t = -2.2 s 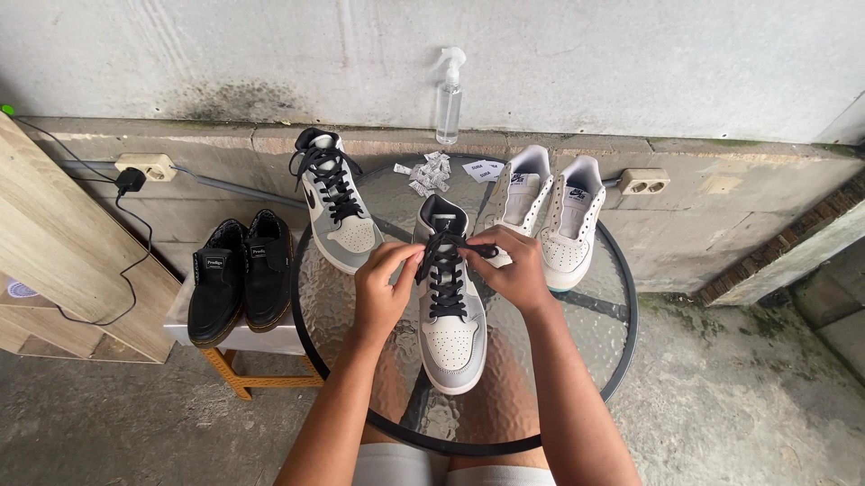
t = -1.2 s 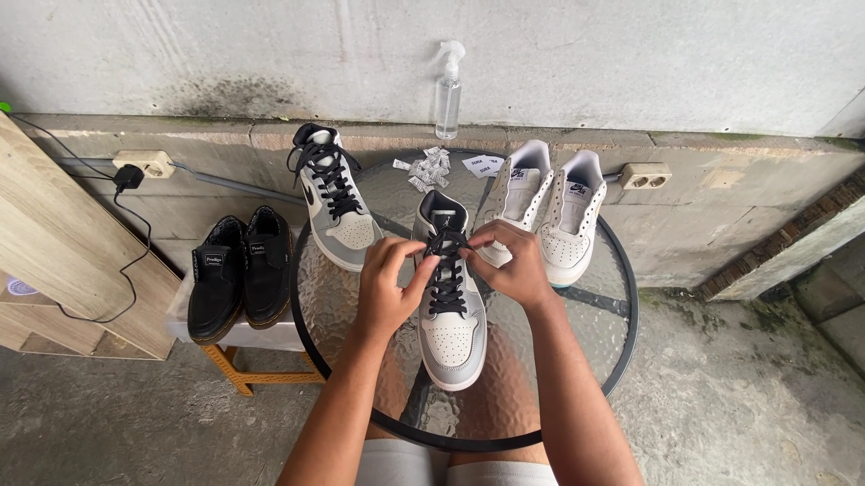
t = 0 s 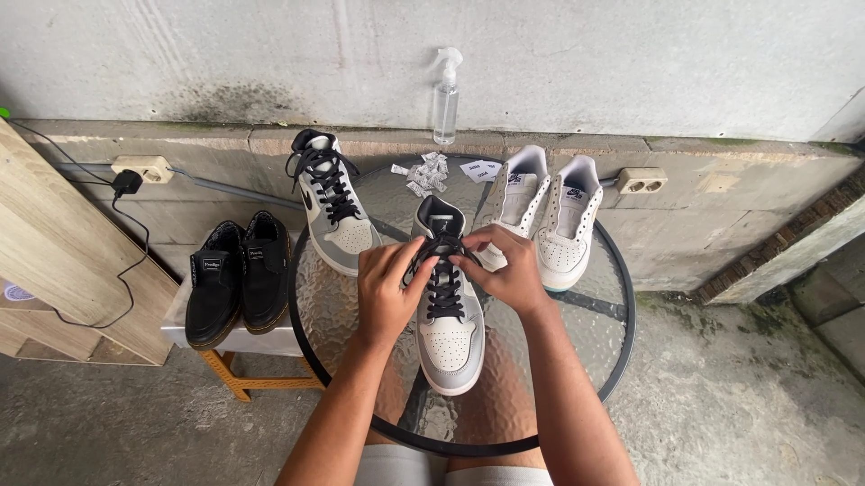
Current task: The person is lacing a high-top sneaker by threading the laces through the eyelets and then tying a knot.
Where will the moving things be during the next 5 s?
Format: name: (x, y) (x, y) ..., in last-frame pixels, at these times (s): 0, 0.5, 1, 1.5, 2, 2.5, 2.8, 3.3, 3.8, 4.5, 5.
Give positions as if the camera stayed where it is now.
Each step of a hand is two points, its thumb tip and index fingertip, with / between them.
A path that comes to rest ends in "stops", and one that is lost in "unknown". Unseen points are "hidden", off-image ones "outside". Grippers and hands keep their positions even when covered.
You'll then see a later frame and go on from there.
left hand: (435, 257)/(424, 239) (427, 249)/(429, 243) (430, 249)/(428, 241) (431, 248)/(434, 240) (427, 244)/(432, 244) (401, 241)/(418, 245) (416, 252)/(414, 270) (399, 257)/(406, 257) (396, 253)/(400, 260) (395, 247)/(395, 259) (429, 256)/(428, 241)
right hand: (454, 259)/(463, 244) (454, 244)/(453, 244) (458, 243)/(455, 239) (454, 244)/(450, 241) (455, 245)/(453, 243) (469, 248)/(463, 244) (484, 257)/(483, 246) (488, 249)/(490, 241) (491, 247)/(494, 243) (493, 243)/(497, 241) (452, 259)/(469, 239)

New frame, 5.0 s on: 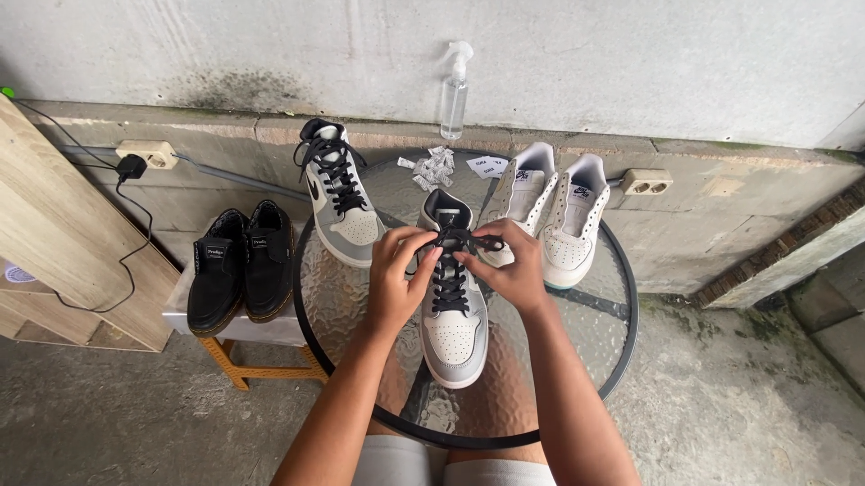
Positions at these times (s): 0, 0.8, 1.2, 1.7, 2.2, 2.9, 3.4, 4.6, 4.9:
left hand: (436, 249)/(435, 234) (433, 251)/(424, 239) (422, 240)/(420, 218) (442, 216)/(428, 226) (446, 214)/(431, 225) (444, 220)/(442, 229) (428, 259)/(443, 220) (427, 248)/(446, 223) (429, 249)/(444, 231)
right hand: (459, 253)/(476, 234) (463, 255)/(469, 253) (452, 249)/(484, 223) (429, 277)/(461, 204) (429, 279)/(457, 207) (434, 279)/(455, 204) (434, 279)/(456, 206) (420, 283)/(464, 196) (422, 282)/(461, 194)

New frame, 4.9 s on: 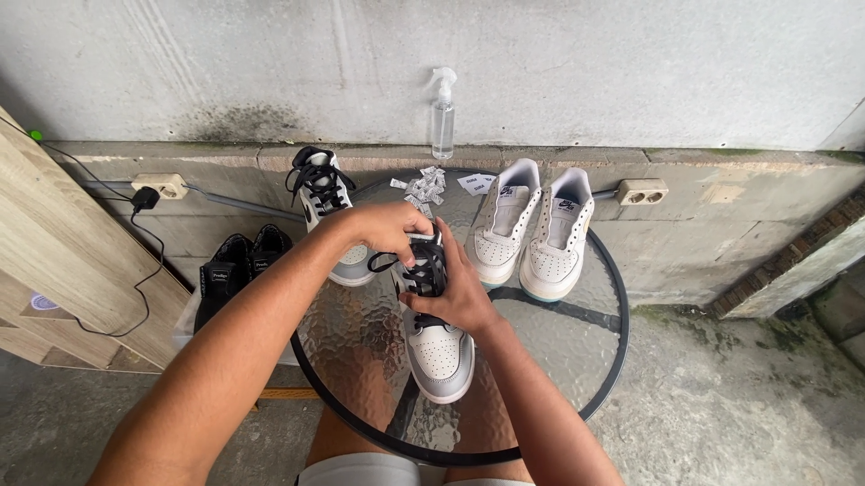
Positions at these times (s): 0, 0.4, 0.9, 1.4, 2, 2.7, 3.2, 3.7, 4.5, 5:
grey and white high-top sneaker: (434, 320) (435, 319) (436, 319) (437, 319) (435, 319) (435, 316) (447, 304) (431, 309) (419, 315) (443, 262)
left hand: (411, 267)/(426, 250) (415, 267)/(430, 251) (430, 261)/(429, 247) (435, 262)/(433, 247) (432, 263)/(437, 249) (395, 233)/(398, 211) (410, 254)/(400, 220) (432, 284)/(382, 215) (368, 278)/(378, 257) (353, 253)/(415, 247)
right hand: (401, 300)/(439, 214) (405, 299)/(437, 214) (406, 300)/(439, 214) (406, 300)/(442, 215) (404, 302)/(441, 214) (406, 303)/(434, 244) (427, 287)/(441, 264) (410, 297)/(440, 232) (427, 259)/(445, 234) (501, 230)/(495, 213)

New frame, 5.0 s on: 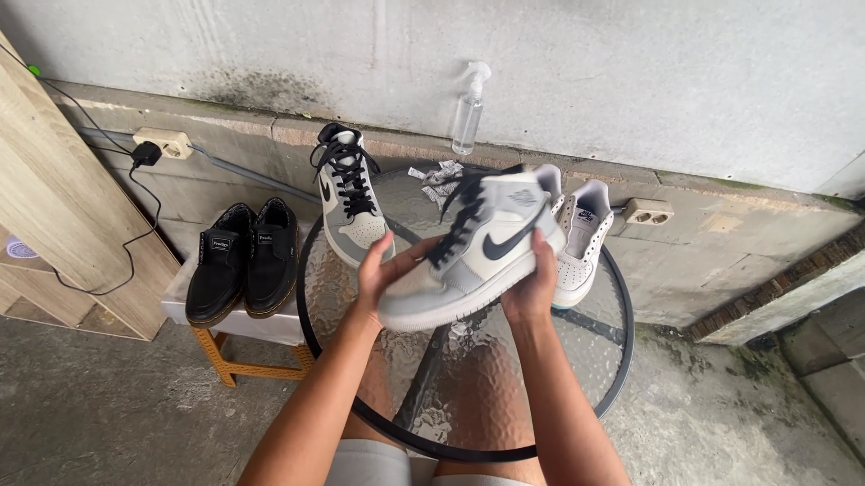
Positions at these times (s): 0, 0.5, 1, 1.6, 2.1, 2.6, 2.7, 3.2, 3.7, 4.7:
grey and white high-top sneaker: (473, 257) (464, 229) (465, 249) (466, 248) (447, 248) (449, 247) (442, 252) (447, 254) (469, 254) (445, 254)
left hand: (386, 236)/(447, 238) (384, 241)/(390, 205) (368, 247)/(380, 218) (381, 244)/(386, 230) (374, 217)/(374, 196) (355, 218)/(358, 207) (342, 216)/(346, 205) (357, 220)/(354, 210) (414, 237)/(397, 206) (500, 298)/(502, 243)
right hand: (537, 231)/(527, 214) (528, 242)/(548, 217) (525, 252)/(525, 225) (523, 249)/(523, 230) (479, 292)/(515, 224) (485, 275)/(504, 241) (478, 281)/(491, 242) (506, 280)/(497, 242) (503, 290)/(519, 227) (500, 252)/(522, 231)

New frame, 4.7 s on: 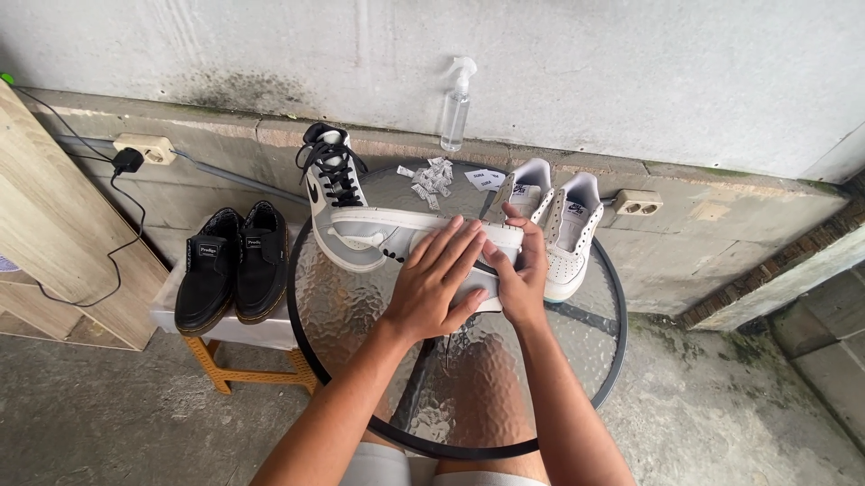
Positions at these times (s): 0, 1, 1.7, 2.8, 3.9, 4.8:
grey and white high-top sneaker: (432, 250) (484, 240) (435, 221) (445, 238) (450, 241) (420, 224)
left hand: (489, 292)/(488, 236) (441, 282)/(418, 220) (452, 278)/(419, 208) (491, 353)/(512, 284) (443, 275)/(428, 208) (399, 210)/(348, 186)
right hand: (488, 246)/(509, 224) (607, 233)/(557, 205) (434, 265)/(470, 203) (468, 264)/(459, 257) (432, 271)/(476, 221) (467, 304)/(461, 243)

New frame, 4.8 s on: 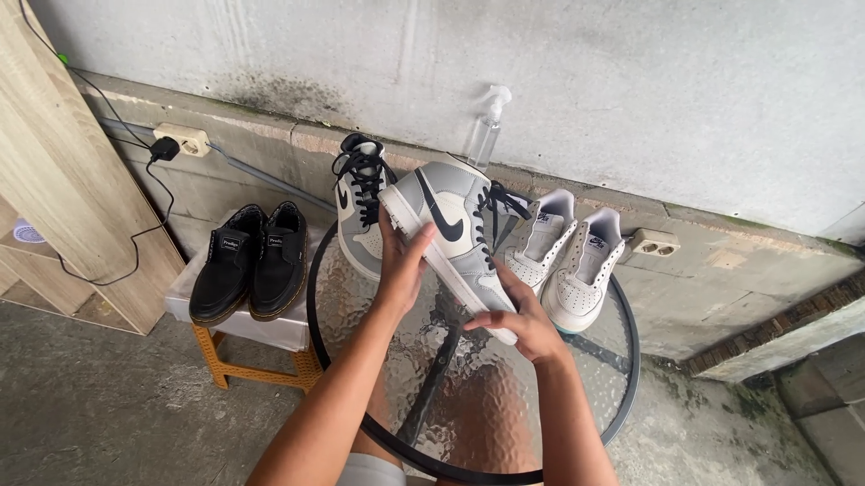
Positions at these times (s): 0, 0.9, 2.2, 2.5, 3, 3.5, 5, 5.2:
grey and white high-top sneaker: (450, 239) (452, 238) (450, 235) (448, 234) (440, 230) (444, 221) (441, 232) (437, 232)
grey and white high-top sneaker: (362, 207) (362, 207) (401, 232) (402, 234) (395, 231) (396, 224) (392, 226) (389, 227)
left hand: (435, 224)/(384, 195) (382, 215)/(343, 195) (427, 272)/(374, 231) (430, 290)/(381, 238) (431, 287)/(376, 238) (432, 281)/(393, 231) (408, 287)/(382, 229) (406, 287)/(379, 230)
right hand: (490, 323)/(487, 262) (507, 314)/(498, 269) (437, 293)/(473, 246) (436, 298)/(468, 247) (434, 291)/(465, 239) (441, 283)/(452, 240) (421, 305)/(455, 250) (414, 303)/(453, 249)

